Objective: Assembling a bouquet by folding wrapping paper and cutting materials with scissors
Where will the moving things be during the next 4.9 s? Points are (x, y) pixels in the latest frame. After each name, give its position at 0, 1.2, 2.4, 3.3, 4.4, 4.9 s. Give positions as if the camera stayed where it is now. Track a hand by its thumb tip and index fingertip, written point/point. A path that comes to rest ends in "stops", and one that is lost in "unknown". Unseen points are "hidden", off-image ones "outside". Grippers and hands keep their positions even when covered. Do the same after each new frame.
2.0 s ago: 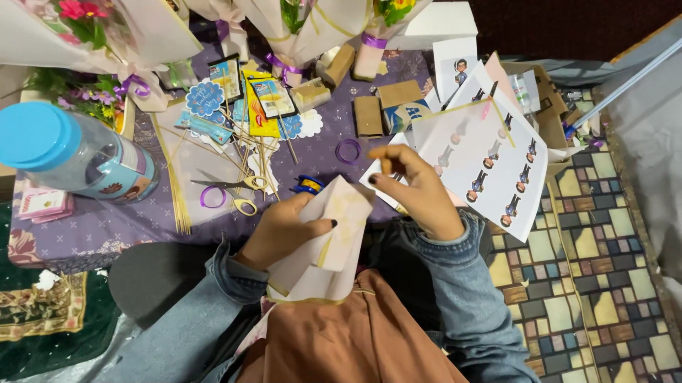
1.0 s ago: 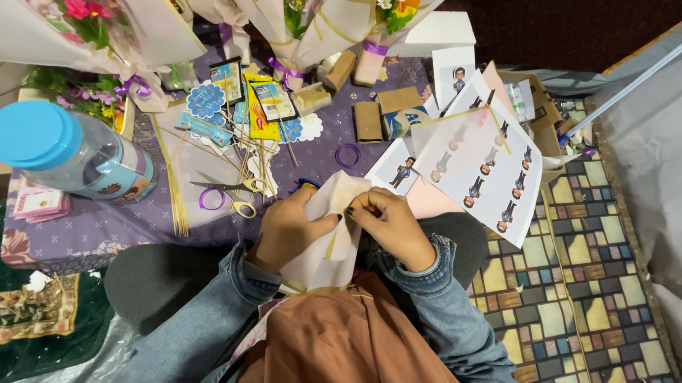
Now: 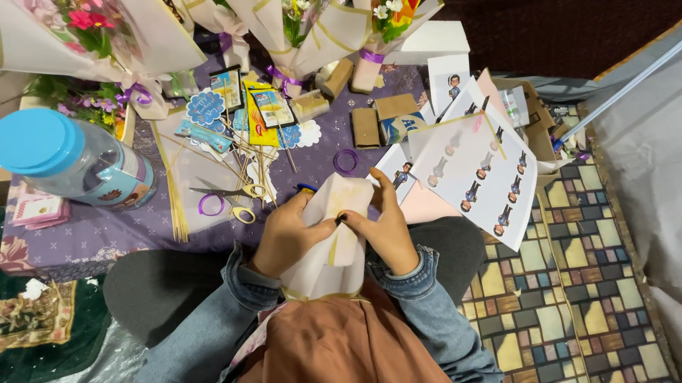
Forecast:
translucent gold-edged wrapping paper cone: (332, 240) (326, 252) (315, 153) (356, 242) (351, 205) (354, 221)
left hand: (344, 222)/(323, 209) (337, 226)/(325, 213) (346, 220)/(332, 196) (328, 239)/(336, 218) (326, 268)/(318, 242) (319, 262)/(314, 243)
right hand: (337, 215)/(372, 170) (353, 233)/(349, 192) (372, 213)/(366, 190) (377, 223)/(390, 196) (342, 261)/(345, 247) (360, 233)/(360, 232)

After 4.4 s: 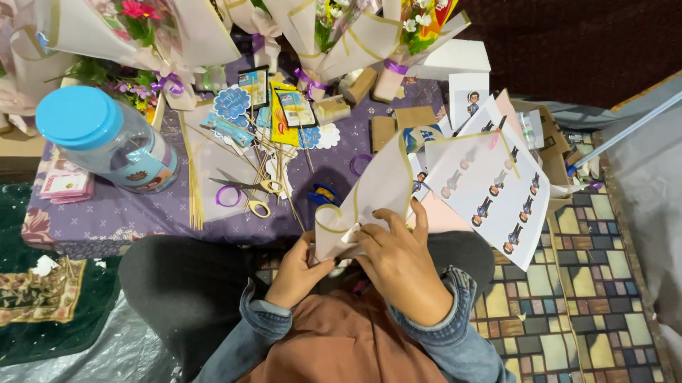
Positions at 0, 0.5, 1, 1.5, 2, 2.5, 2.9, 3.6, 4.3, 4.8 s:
translucent gold-edged wrapping paper cone: (364, 200) (365, 217) (349, 234) (352, 225) (351, 223) (360, 211) (342, 199) (355, 264) (345, 266) (353, 275)
left hand: (334, 261)/(328, 235) (327, 255)/(323, 237) (284, 242)/(309, 231) (323, 254)/(313, 234) (326, 254)/(311, 235) (336, 265)/(335, 248) (333, 259)/(333, 234) (331, 243)/(338, 225) (326, 256)/(340, 225) (330, 249)/(338, 228)
right hand: (354, 250)/(357, 237) (371, 228)/(371, 227) (359, 234)/(359, 242) (363, 231)/(365, 230) (359, 226)/(364, 237) (363, 225)/(368, 227) (432, 208)/(432, 190) (362, 247)/(357, 212) (373, 242)/(359, 210) (431, 262)/(394, 199)

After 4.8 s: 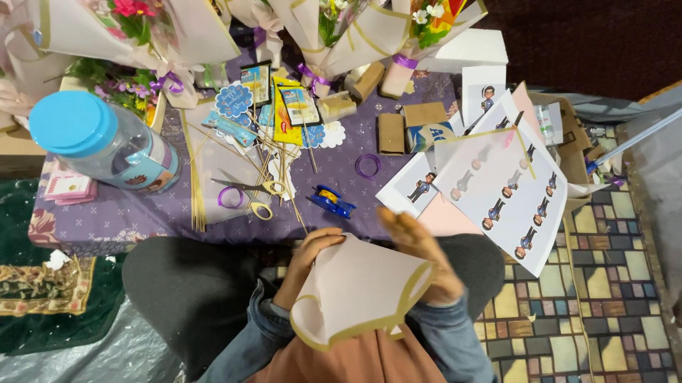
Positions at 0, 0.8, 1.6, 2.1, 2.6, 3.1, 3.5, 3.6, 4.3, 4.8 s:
translucent gold-edged wrapping paper cone: (357, 287) (373, 290) (312, 198) (322, 197) (338, 199) (348, 212) (323, 200) (323, 203) (337, 258) (322, 250)
left hand: (334, 260)/(342, 237) (327, 264)/(337, 237) (348, 273)/(349, 251) (351, 270)/(347, 247) (346, 275)/(349, 252) (338, 291)/(345, 263) (333, 273)/(318, 254) (334, 273)/(331, 254) (326, 286)/(319, 261) (318, 276)/(310, 250)
right hand: (439, 283)/(401, 211) (427, 305)/(406, 302) (341, 251)/(338, 233) (354, 236)/(347, 235) (363, 235)/(356, 233) (406, 196)/(407, 194) (384, 235)/(382, 200) (343, 256)/(347, 223) (318, 287)/(324, 254) (328, 295)/(331, 267)

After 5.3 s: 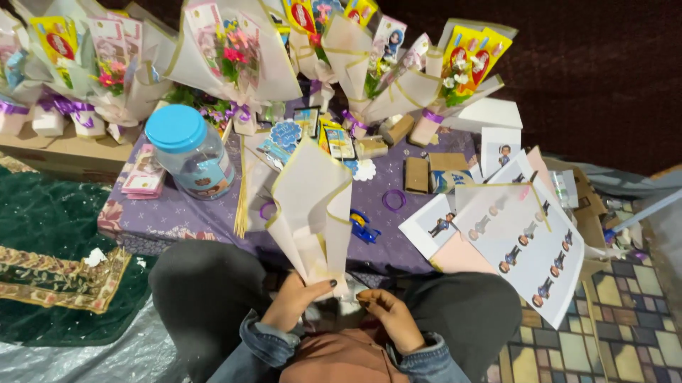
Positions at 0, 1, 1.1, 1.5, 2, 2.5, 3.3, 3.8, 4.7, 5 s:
translucent gold-edged wrapping paper cone: (312, 216) (146, 224) (145, 231) (156, 224) (322, 128) (328, 127) (347, 144) (335, 145) stops
curled purple ribbon: (394, 199) (394, 199) (394, 199) (394, 199) (392, 194) (391, 188) (388, 175) (378, 170) (350, 179) (351, 175)
left hand: (334, 283)/(337, 265) (197, 293)/(186, 269) (206, 286)/(196, 263) (233, 259)/(223, 241) (346, 180)/(331, 172) (349, 171)/(335, 163) (355, 177)/(333, 175) (331, 174)/(307, 158) (357, 186)/(359, 186) (346, 170)/(351, 171)
right hand: (368, 303)/(360, 296) (386, 269)/(380, 267) (400, 251)/(397, 252) (397, 215)/(400, 207) (398, 206)/(398, 196) (377, 194)/(390, 193) (389, 184)/(390, 181) (392, 176)/(391, 173) (366, 200)/(366, 193) (377, 194)/(374, 184)

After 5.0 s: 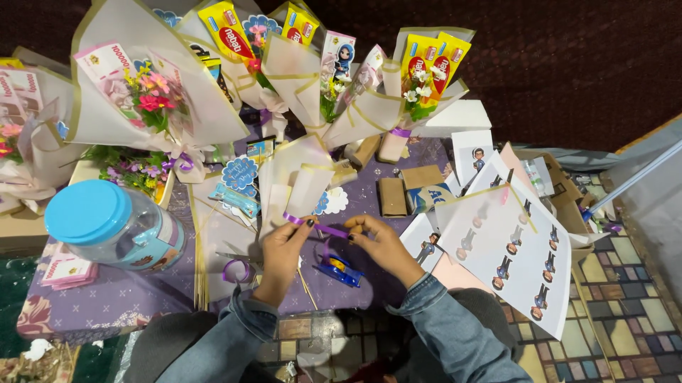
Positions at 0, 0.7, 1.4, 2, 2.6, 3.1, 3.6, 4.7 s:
curled purple ribbon: (318, 227) (365, 233) (341, 237) (345, 221) (343, 210) (293, 208) (180, 205) (170, 209)
left hand: (311, 221)/(316, 221) (287, 214)/(292, 207) (314, 232)/(326, 243) (300, 226)/(309, 232) (282, 216)/(291, 220) (274, 221)/(281, 214) (185, 221)/(186, 214) (192, 220)/(195, 210)
right hand: (350, 237)/(346, 227) (365, 229)/(362, 226) (356, 238)/(354, 237) (385, 215)/(381, 210) (406, 202)/(403, 192) (512, 212)/(514, 204) (479, 226)/(479, 218) (260, 289)/(263, 267)

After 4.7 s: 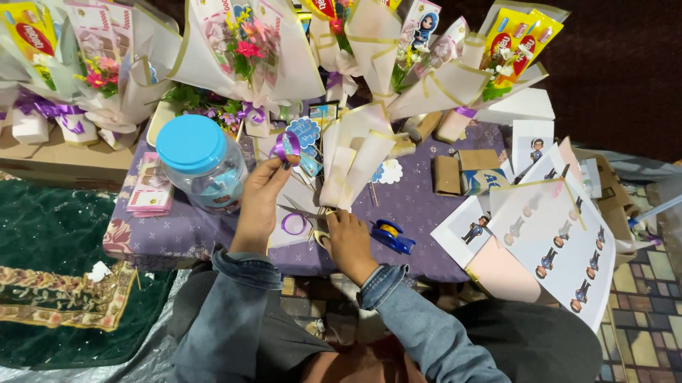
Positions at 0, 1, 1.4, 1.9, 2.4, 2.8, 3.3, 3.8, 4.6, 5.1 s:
curled purple ribbon: (287, 147) (286, 151) (286, 151) (307, 163) (376, 191) (385, 190) (386, 188) (392, 192) (364, 168) (362, 167)
yellow-handled scissors: (317, 220) (314, 219) (320, 221) (401, 239) (442, 196) (421, 200) (425, 202) (426, 202) (407, 220) (401, 223)
left hand: (287, 164)/(290, 155) (291, 163)/(291, 155) (287, 165)/(286, 157) (312, 167)/(314, 160) (379, 192)/(377, 192) (388, 186)/(387, 186) (394, 206)/(390, 202) (397, 210)/(394, 202) (367, 178)/(364, 174) (366, 177)/(365, 174)
right hand: (325, 242)/(331, 222) (331, 233)/(337, 217) (337, 227)/(341, 222) (392, 251)/(400, 239) (418, 213)/(427, 194) (403, 214)/(418, 194) (403, 207)/(417, 199) (403, 207)/(418, 198) (409, 226)/(406, 239) (405, 237)/(399, 246)

